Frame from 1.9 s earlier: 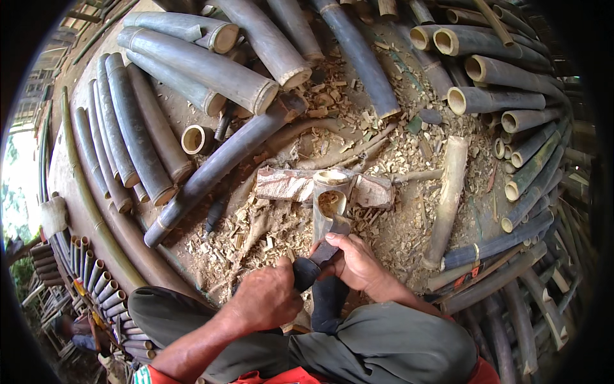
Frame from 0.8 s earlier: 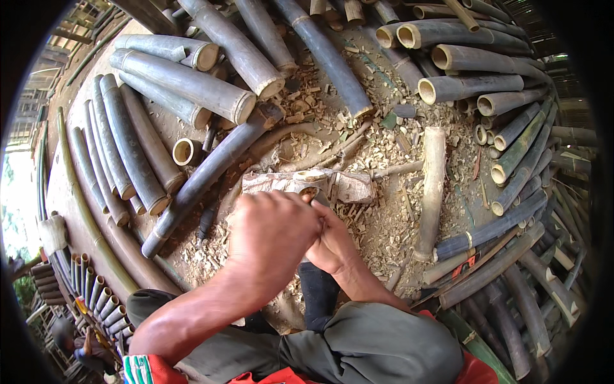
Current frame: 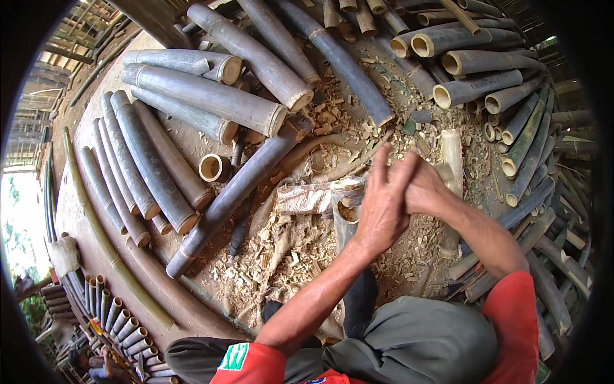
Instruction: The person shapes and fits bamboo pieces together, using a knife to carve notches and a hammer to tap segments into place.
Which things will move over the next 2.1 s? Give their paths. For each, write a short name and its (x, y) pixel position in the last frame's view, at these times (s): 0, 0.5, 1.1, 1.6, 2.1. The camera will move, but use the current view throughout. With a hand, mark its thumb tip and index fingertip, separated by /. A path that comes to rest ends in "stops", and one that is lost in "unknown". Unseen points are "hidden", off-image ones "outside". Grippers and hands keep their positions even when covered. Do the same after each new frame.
carving knife with black-wrapped handle: (369, 216) (372, 220) (358, 264) (403, 224) hidden
long dark bamboo tube: (236, 190) (236, 190) (236, 190) (236, 192) (299, 132)
left hand: (401, 199)/(409, 152) (414, 215)/(404, 159) (366, 268)/(405, 228) (235, 207)/(225, 187) (296, 185)/(299, 123)
right hand: (384, 186)/(384, 179) (406, 219)/(395, 205) (356, 235)/(351, 237) (394, 234)/(403, 222) (370, 247)/(374, 227)

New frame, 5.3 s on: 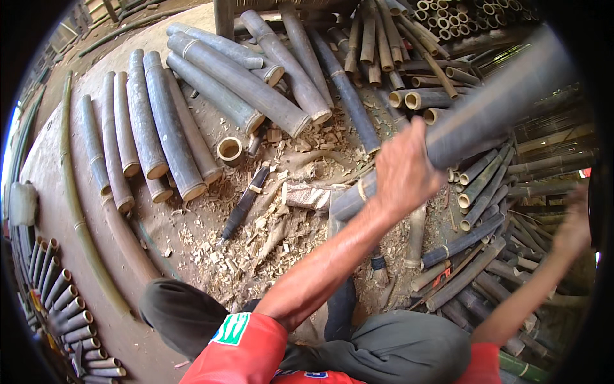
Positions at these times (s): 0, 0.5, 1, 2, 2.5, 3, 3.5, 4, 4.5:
carving knife with black-wrapped handle: (377, 257) (381, 241) (340, 243) (370, 241) (341, 208) (354, 218) (367, 192) (388, 161) (384, 251)
long dark bamboo tube: (443, 142) (229, 207) (234, 198) stops
left hand: (432, 166)/(420, 139) (241, 214)/(218, 204) (317, 267)/(314, 250) (376, 278)/(352, 267) (328, 219)/(319, 211) (340, 247)/(335, 239) (390, 215)/(411, 187) (375, 187)/(366, 149) (375, 253)/(397, 214)
right hand: (555, 188)/(548, 181) (373, 262)/(379, 246) (346, 228)/(335, 234) (358, 228)/(354, 239) (345, 200)/(336, 201) (350, 221)/(334, 223) (388, 204)/(395, 200) (362, 182)/(364, 175) (359, 251)/(357, 231)

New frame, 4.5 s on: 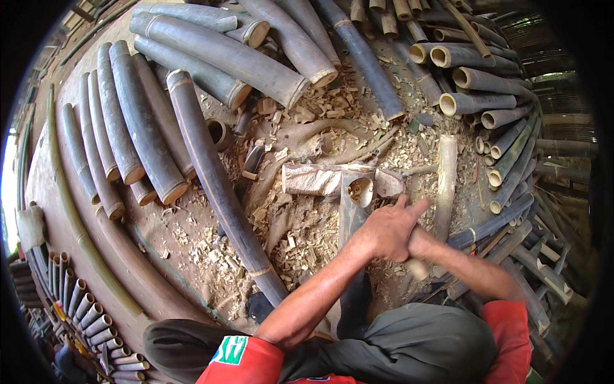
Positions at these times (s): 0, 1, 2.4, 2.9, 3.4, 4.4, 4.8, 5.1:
pale wooden club mallet: (445, 192) (445, 192) (445, 192) (448, 206) (453, 265) (464, 231) (485, 224) (485, 213)
metal chisel: (245, 117) (245, 117) (233, 111) (335, 178) (391, 212) (405, 169) (408, 161) (399, 151)
left hand: (394, 251)/(423, 204) (408, 192)/(405, 146) (230, 110)/(221, 111) (328, 128)/(335, 136) (405, 227)/(405, 215) (423, 184)/(413, 182) (436, 181)/(415, 174) (417, 147)/(408, 150)
right hand: (376, 245)/(374, 219) (386, 189)/(384, 187) (432, 213)/(447, 208) (443, 215)/(449, 203) (441, 284)/(439, 259) (438, 265)/(458, 234) (457, 242)/(473, 216) (463, 253)/(488, 211)

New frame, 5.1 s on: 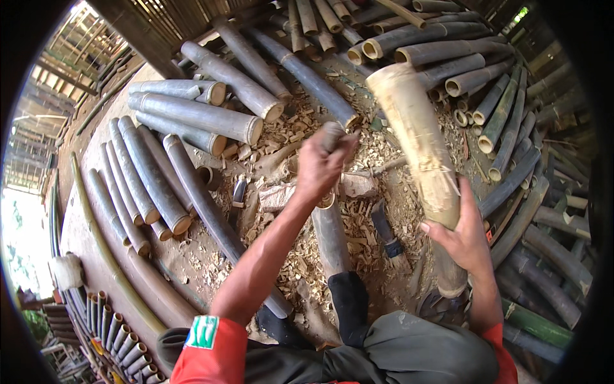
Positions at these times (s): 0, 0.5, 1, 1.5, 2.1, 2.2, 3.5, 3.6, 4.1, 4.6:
long dark bamboo tube: (221, 230) (221, 230) (221, 230) (221, 230) (221, 230) (221, 230) (221, 230) (221, 235) (170, 193) (331, 175)
pale wooden club mallet: (430, 173) (326, 142) (310, 176) (239, 215) (287, 183) (287, 186) (410, 199) (417, 214) stops
metal chisel: (328, 149) (282, 189) (278, 209) (282, 209) (288, 209) (288, 209) (301, 235) stops
left hand: (347, 140)/(345, 146) (250, 170)/(267, 167) (262, 193)/(265, 178) (279, 187)/(294, 166) (294, 195)/(294, 189) (293, 194)/(292, 188) (251, 221)/(224, 220) (234, 222)/(209, 227) (206, 175)/(207, 150) (379, 175)/(353, 116)
right hand: (426, 225)/(448, 171) (367, 217)/(362, 123) (330, 204)/(264, 157) (332, 239)/(276, 170) (349, 217)/(313, 142) (348, 219)/(312, 144) (404, 216)/(420, 192) (411, 227)/(428, 206) (415, 237)/(433, 218) (416, 236)/(433, 218)

